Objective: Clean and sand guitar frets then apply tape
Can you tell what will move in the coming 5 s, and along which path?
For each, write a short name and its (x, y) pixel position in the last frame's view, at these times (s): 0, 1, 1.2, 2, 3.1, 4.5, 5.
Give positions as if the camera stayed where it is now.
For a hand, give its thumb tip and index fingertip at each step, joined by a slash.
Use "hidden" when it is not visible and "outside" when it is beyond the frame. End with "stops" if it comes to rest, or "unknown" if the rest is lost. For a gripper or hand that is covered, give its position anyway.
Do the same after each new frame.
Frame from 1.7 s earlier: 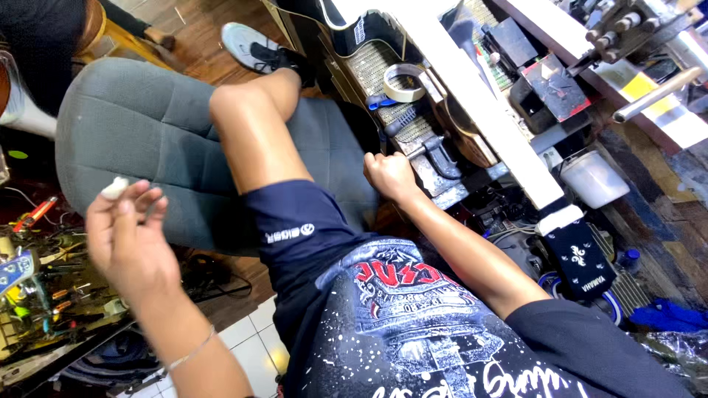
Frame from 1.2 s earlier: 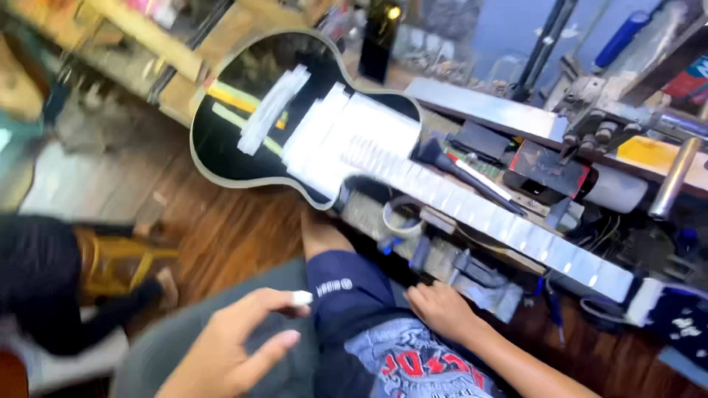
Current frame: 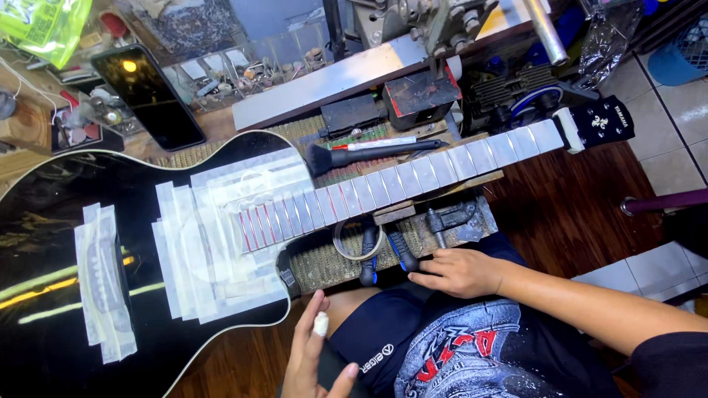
left hand: (356, 363)/(319, 316) (264, 389)/(273, 371) (259, 397)/(266, 385) (372, 293)/(377, 285) (215, 199)/(225, 190) (218, 210)/(224, 200) (222, 207)/(222, 203)
right hand: (431, 282)/(416, 278) (432, 283)/(421, 282) (431, 287)/(422, 284) (427, 270)/(422, 272) (418, 273)/(417, 275) (457, 259)/(443, 245) (463, 255)/(449, 246)

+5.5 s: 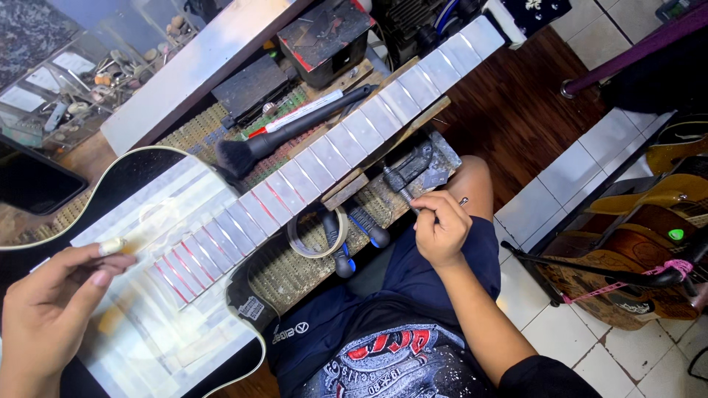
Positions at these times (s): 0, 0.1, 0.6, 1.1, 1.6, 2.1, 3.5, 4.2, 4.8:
black dusting brush: (294, 127) (294, 127) (294, 127) (294, 127) (294, 127) (294, 127) (294, 127) (308, 118) (248, 107)
left hand: (109, 276)/(112, 253) (106, 276)/(105, 253) (122, 266)/(115, 241) (247, 265)/(218, 209) (252, 259)/(229, 212) (252, 255)/(229, 207) (251, 259)/(221, 204) (259, 138)/(272, 118) (225, 167)/(225, 112)
right hand: (430, 204)/(414, 203) (432, 204)/(415, 203) (431, 205)/(416, 205) (431, 207)/(413, 210) (431, 204)/(416, 209) (431, 205)/(413, 207) (329, 266)/(328, 253) (403, 279)/(392, 283) (402, 278)/(387, 280)

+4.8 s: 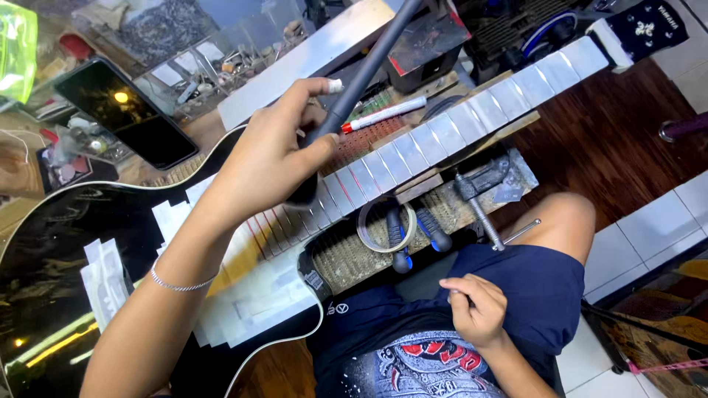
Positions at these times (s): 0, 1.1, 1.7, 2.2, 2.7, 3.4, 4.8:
black dusting brush: (354, 94) (255, 145) (275, 102) (330, 152) (319, 117) (410, 114) (330, 110)
left hand: (326, 143)/(333, 96) (203, 185)/(199, 170) (176, 177)/(179, 160) (223, 189)/(228, 177) (221, 184)/(224, 174) (226, 196)/(231, 188) (228, 192)/(229, 182)
right hand: (459, 282)/(443, 282) (264, 176)/(256, 165) (249, 193)/(254, 180) (330, 219)/(328, 210) (300, 161)/(306, 150) (378, 180)/(371, 166) (390, 114)/(380, 119)

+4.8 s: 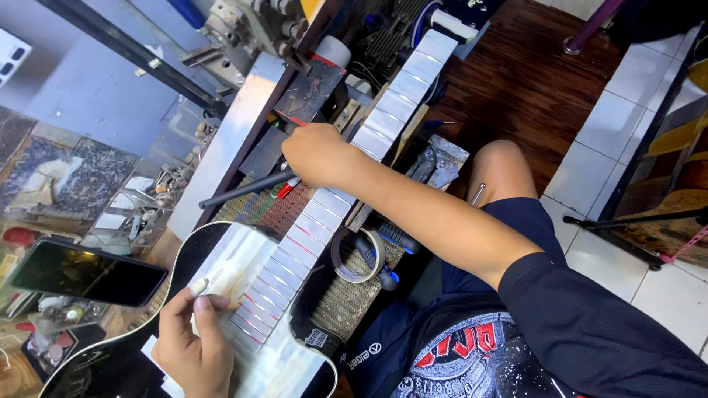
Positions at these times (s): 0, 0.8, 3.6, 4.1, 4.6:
black dusting brush: (265, 182) (267, 212) stops
left hand: (200, 299)/(198, 289) (340, 238)/(310, 185) outside outside outside
right hand: (317, 162)/(311, 169) (487, 145)/(481, 142) unknown

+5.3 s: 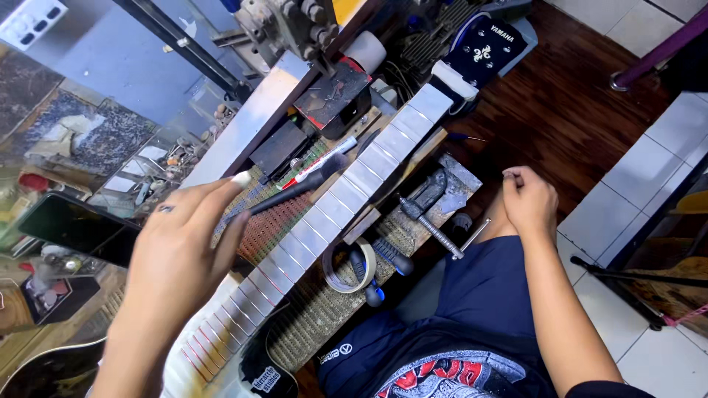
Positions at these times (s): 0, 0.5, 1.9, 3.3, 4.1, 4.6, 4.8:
white marker with red cap: (320, 164) (333, 138) hidden (158, 187) hidden hidden hidden
left hand: (245, 218)/(234, 184) (305, 158)/(316, 148) (405, 89)/(408, 67) (157, 209)/(159, 197) (164, 254)/(173, 251) (162, 251)/(173, 244) (164, 250)/(165, 249)
right hand: (511, 178)/(504, 174) (507, 169)/(507, 167) (487, 164)/(489, 165) stops

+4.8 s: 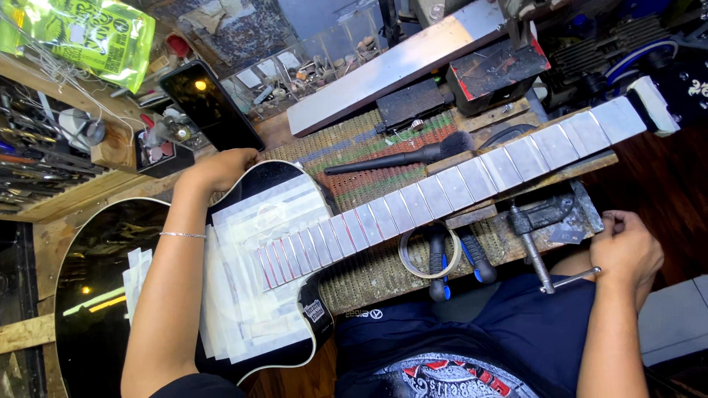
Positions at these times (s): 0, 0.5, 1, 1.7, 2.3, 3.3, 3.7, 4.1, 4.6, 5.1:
white marker with red cap: hidden (280, 148) (283, 148) (401, 232) (481, 288) hidden hidden hidden hidden hidden
left hand: (257, 178)/(257, 177) (272, 176)/(272, 165) (273, 176)/(273, 170) unknown
right hand: (608, 220)/(604, 216) (613, 221)/(610, 216) (618, 222)/(612, 219) (610, 221)/(609, 221) (620, 223)/(619, 221) (613, 219)/(609, 213) (614, 224)/(612, 221) (622, 251)/(619, 245) (604, 236)/(597, 233) (603, 231)/(596, 224)

